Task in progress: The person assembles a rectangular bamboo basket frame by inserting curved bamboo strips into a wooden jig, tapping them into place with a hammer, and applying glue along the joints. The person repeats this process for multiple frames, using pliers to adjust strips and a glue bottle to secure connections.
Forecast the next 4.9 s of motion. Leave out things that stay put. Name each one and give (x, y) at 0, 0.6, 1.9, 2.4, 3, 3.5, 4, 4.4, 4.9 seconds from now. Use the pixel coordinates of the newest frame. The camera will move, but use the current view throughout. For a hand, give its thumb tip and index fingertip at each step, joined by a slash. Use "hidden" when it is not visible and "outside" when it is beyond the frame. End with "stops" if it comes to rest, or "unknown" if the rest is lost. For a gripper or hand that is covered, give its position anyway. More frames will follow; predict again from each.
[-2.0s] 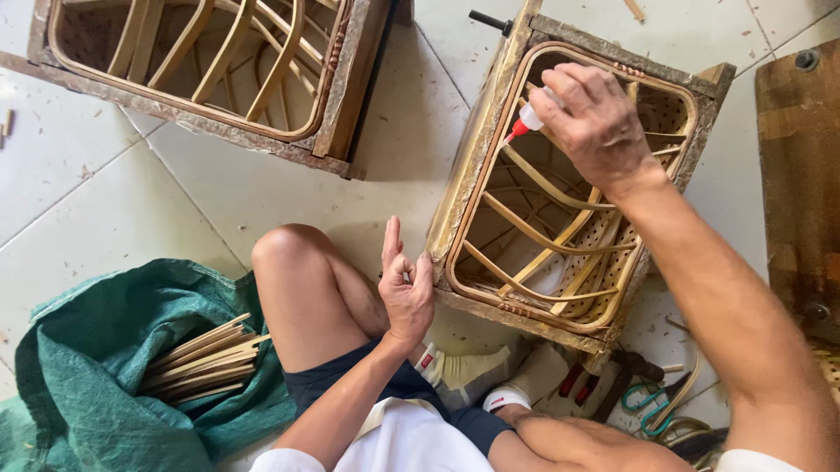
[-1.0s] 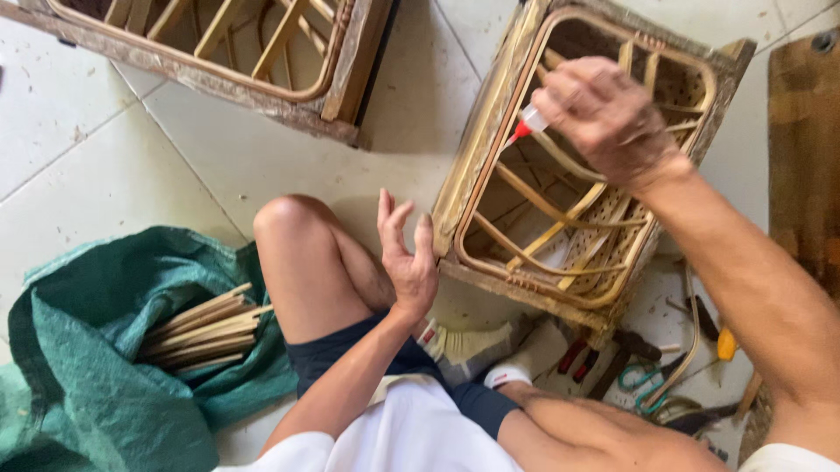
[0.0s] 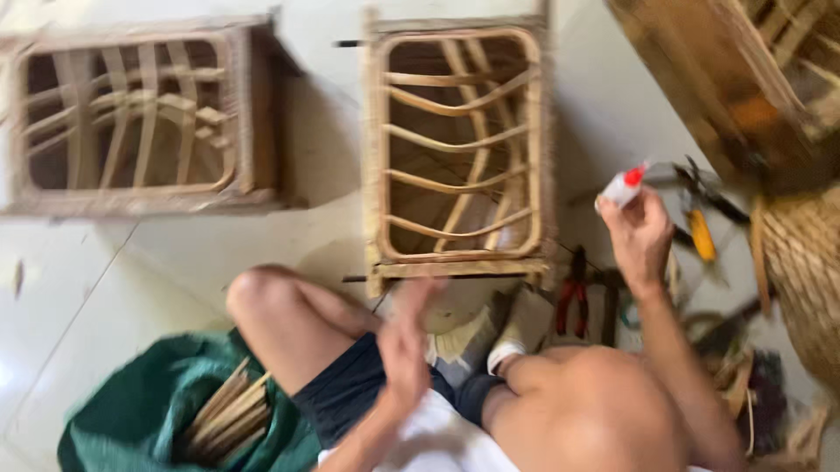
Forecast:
small glue bottle with red nozzle: (622, 187) (621, 233) (475, 258) (474, 259) (515, 261) (533, 263) (561, 263) (647, 233) (621, 227)
wooden jig with bamboo basket: (459, 147) (459, 147) (464, 160) (462, 163) (461, 167) (458, 171) (458, 169) (455, 159) (462, 149)
left hand: (409, 322)/(423, 280) (507, 354)/(506, 346) (395, 261)/(378, 241) (395, 261)/(378, 241) (385, 262)/(374, 241) (382, 263)/(372, 242) (378, 262)/(368, 242) (360, 263)/(362, 245) (260, 280)/(289, 277)
right hand: (601, 202)/(613, 191) (608, 235)/(622, 229) (494, 272)/(481, 245) (497, 270)/(485, 245) (533, 272)/(524, 248) (551, 277)/(544, 252) (577, 277)/(572, 253) (631, 249)/(647, 230) (605, 227)/(624, 217)

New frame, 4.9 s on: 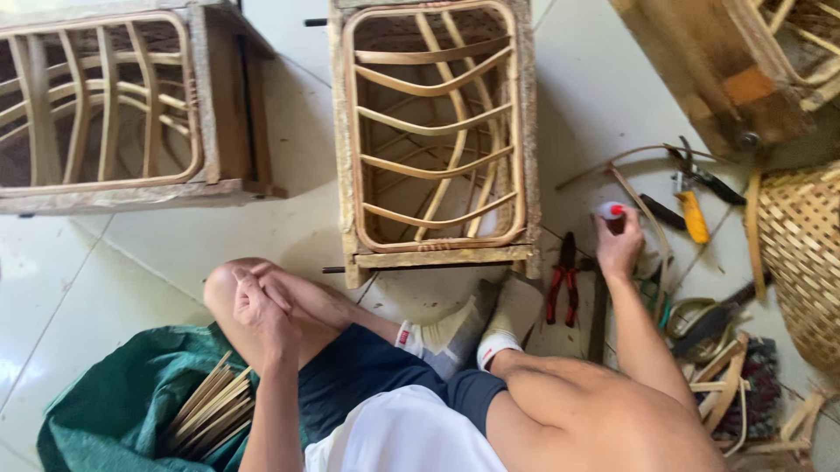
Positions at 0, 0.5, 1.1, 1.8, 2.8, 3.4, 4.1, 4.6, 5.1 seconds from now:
wooden jig with bamboo basket: (436, 131) (436, 131) (448, 133) (436, 131) (310, 124) (139, 67) stops
wooden jig with bamboo basket: (755, 59) (755, 59) (755, 59) (755, 59) (755, 59) (755, 59) outside outside (649, 42)
left hand: (238, 273)/(269, 269) (163, 249)/(145, 253) (88, 171)/(61, 215) (379, 52)/(383, 14) (210, 199)/(194, 207) (188, 187)/(150, 164) (244, 170)/(204, 124) (190, 122)/(110, 82) (400, 139)/(394, 44)
right hand: (596, 211)/(615, 200) (612, 248)/(622, 232) (599, 221)/(577, 215) (533, 287)/(567, 253) (444, 205)/(458, 170) (315, 218)/(306, 161) outside outside (468, 160)/(488, 155)

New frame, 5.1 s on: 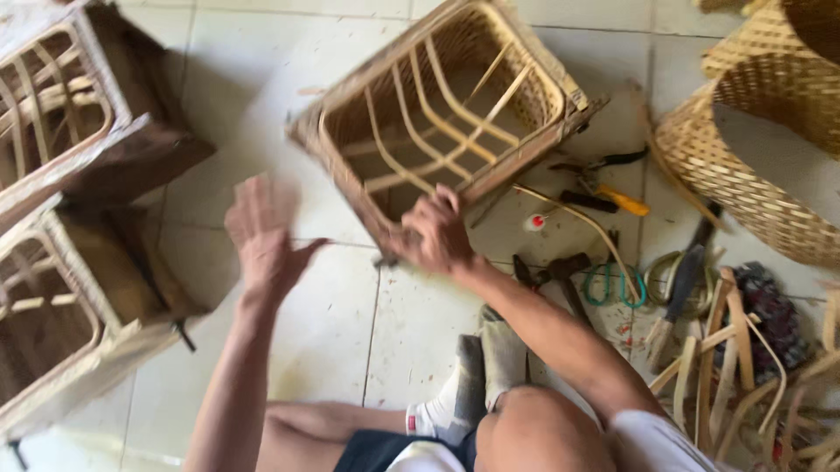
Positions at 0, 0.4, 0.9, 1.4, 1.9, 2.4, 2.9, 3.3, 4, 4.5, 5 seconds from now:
wooden jig with bamboo basket: (440, 125) (392, 196) (369, 211) (361, 231) (358, 247) (358, 261) (362, 263) (363, 260) (354, 244) stops
hammer with wooden handle: (574, 299) (574, 299) (574, 299) (574, 299) (574, 299) (584, 306) (539, 318) (519, 286) (444, 184) (400, 130) (357, 135)
left hand: (330, 250)/(286, 184) (361, 322)/(338, 283) (395, 330)/(353, 298) (428, 342)/(396, 320) (394, 355)/(375, 337) (400, 368)/(378, 346) (351, 353)/(330, 322) (354, 351)/(334, 321) (345, 343)/(336, 323) (337, 318)/(325, 300) (331, 297)/(318, 281)
right hand: (388, 245)/(410, 226) (453, 267)/(471, 236) (439, 236)/(457, 200) (463, 204)/(451, 191) (554, 315)/(569, 298) (588, 303)/(600, 290) (569, 324)/(564, 315) (537, 280)/(536, 267) (462, 176)/(471, 182) (422, 125)/(428, 132) (369, 128)/(381, 140)

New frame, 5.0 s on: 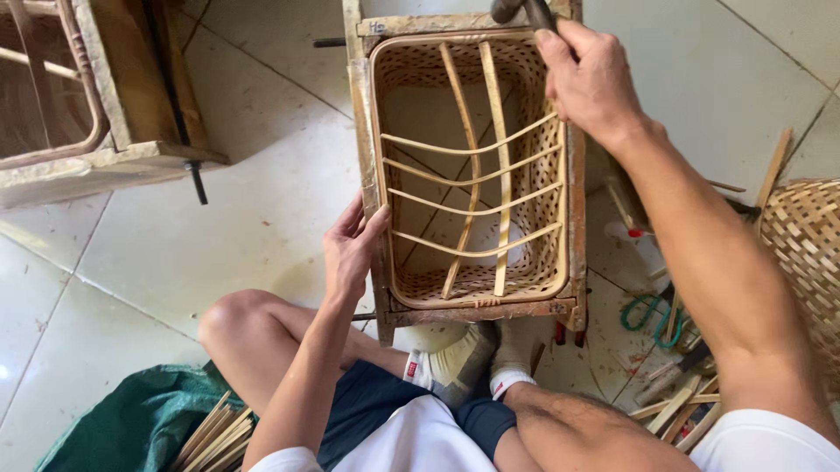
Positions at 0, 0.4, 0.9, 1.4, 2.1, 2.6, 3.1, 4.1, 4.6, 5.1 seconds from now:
wooden jig with bamboo basket: (470, 170) (471, 165) (472, 166) (471, 166) (475, 173) (478, 189) (478, 189) (476, 194) (477, 189) (471, 184)
hammer with wooden handle: (558, 46) (494, 41) (534, 59) (420, 56) (409, 186) (431, 346) (415, 268) (511, 347) (547, 339) (609, 342)
left hand: (384, 212)/(368, 185) (390, 189)/(373, 163) (393, 159)/(378, 133) (390, 161)/(374, 131) (399, 261)/(381, 233) (342, 331)/(357, 309) (354, 322)/(358, 296) (428, 314)/(397, 265) (433, 314)/(422, 271) (422, 316)/(442, 291)
right hand: (540, 39)/(537, 61) (495, 38)/(504, 59) (535, 49)/(532, 57) (415, 55)/(426, 68) (422, 194)/(411, 159) (444, 352)/(425, 309) (413, 265)/(406, 223) (509, 350)/(501, 310) (550, 348)/(551, 315) (593, 340)/(600, 318)

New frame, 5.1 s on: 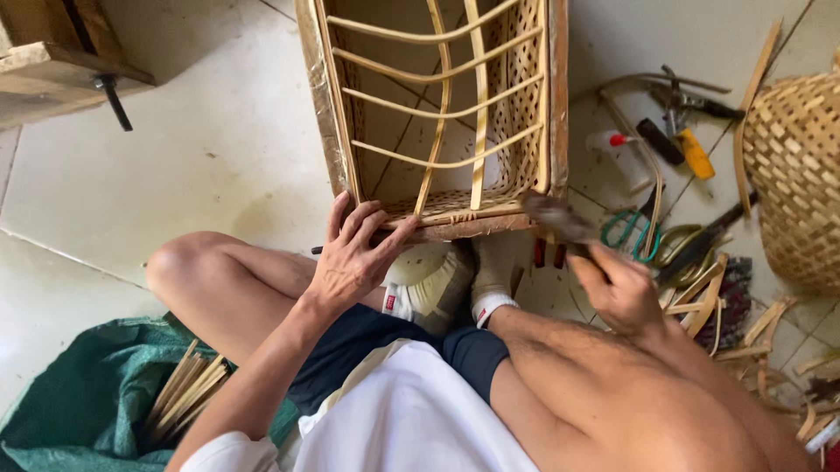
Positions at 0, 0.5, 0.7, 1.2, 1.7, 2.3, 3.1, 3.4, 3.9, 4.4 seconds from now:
wooden jig with bamboo basket: (440, 92) (436, 93) (434, 101) (439, 88) (444, 69) (452, 64) (432, 83) (431, 87) (437, 90) (411, 96)
hammer with wooden handle: (591, 253) (604, 222) (607, 182) (613, 37) outside (417, 192) (595, 279) (598, 286) stops
left hand: (396, 247)/(414, 216) (394, 250)/(410, 214) (347, 199)/(303, 155) (346, 176)/(327, 145) (361, 173)/(341, 140) (299, 239)/(309, 226) (409, 240)/(394, 214) (416, 253)/(400, 218) outside outside
right hand: (574, 258)/(581, 235) (594, 231)/(593, 229) (593, 194)/(585, 187) outside/(586, 30) outside (408, 202)/(389, 168) (585, 285)/(598, 273) (606, 255)/(620, 244) outside outside

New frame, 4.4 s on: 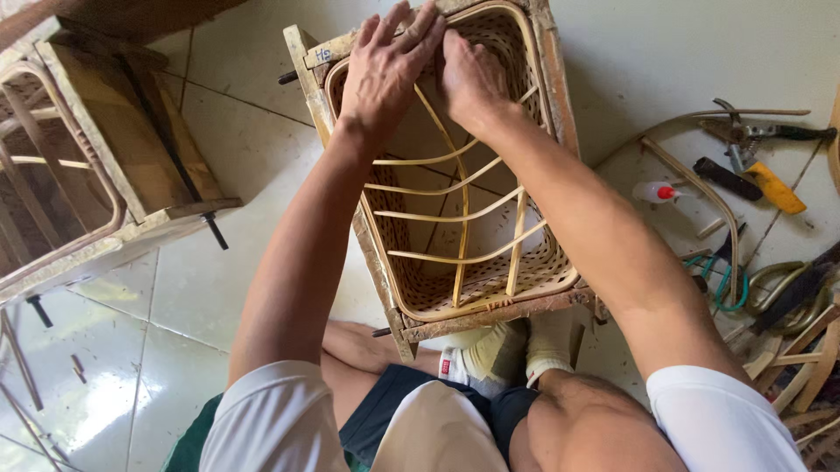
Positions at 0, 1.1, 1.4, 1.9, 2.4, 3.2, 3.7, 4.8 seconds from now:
wooden jig with bamboo basket: (446, 170) (427, 158) (436, 172) (449, 180) (457, 180) (464, 162) (474, 158) (476, 144)
hammer with wooden handle: (674, 339) (674, 339) (668, 329) (655, 337) (657, 307) (525, 62) (506, 50) (478, 279)
left hand: (416, 59)/(443, 13) (371, 244)/(382, 229) (443, 328)/(456, 302) (442, 331)/(462, 301) (445, 331)/(465, 303) (463, 331)/(461, 299) (464, 323)/(466, 294) (403, 286)/(384, 266)
right hand: (460, 64)/(447, 50) (717, 225)/(717, 250) (650, 323)/(675, 308) (639, 343)/(644, 330) (650, 314)/(643, 298) (506, 19)/(504, 19) (490, 23)/(487, 15) (478, 259)/(471, 227)

